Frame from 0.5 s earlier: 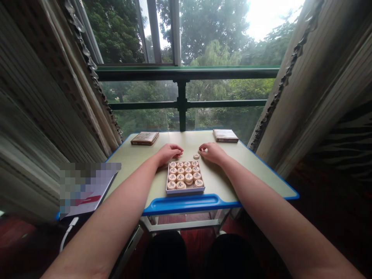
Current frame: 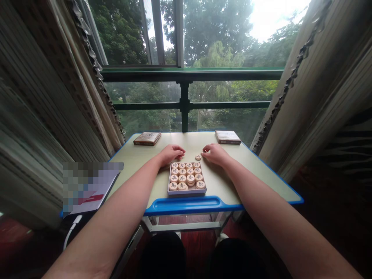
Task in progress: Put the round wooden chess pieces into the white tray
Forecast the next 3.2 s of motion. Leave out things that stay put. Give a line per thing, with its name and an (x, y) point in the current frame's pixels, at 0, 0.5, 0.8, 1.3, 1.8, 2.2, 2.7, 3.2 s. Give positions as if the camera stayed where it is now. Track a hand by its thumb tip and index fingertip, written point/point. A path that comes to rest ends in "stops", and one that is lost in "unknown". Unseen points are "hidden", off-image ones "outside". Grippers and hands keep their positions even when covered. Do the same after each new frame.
round wooden chess piece: (191, 178) (191, 178) (192, 184) stops
right hand: (203, 152)/(203, 152) (195, 178)/(189, 172) (196, 187)/(189, 181) (195, 188)/(189, 184) (189, 185)/(188, 185) (189, 186)/(187, 184) (190, 186)/(189, 185) (192, 187)/(194, 187)

